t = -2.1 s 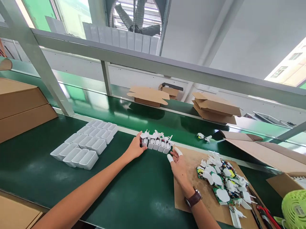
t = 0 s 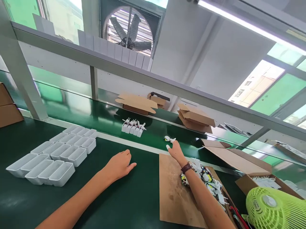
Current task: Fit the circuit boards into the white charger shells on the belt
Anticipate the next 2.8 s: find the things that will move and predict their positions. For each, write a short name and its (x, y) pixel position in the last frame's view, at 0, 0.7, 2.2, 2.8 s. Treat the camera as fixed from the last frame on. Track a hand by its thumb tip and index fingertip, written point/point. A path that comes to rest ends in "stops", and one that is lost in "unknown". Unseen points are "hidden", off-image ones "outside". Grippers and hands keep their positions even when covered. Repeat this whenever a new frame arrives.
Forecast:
circuit board with white plug cap: (169, 139) (146, 137) (152, 155) (148, 159)
left hand: (134, 163)/(128, 165) (126, 177)/(126, 168) (127, 179)/(129, 165) (130, 176)/(134, 163)
right hand: (167, 146)/(167, 140) (152, 141)/(151, 139) (145, 174)/(148, 161) (143, 179)/(145, 164)

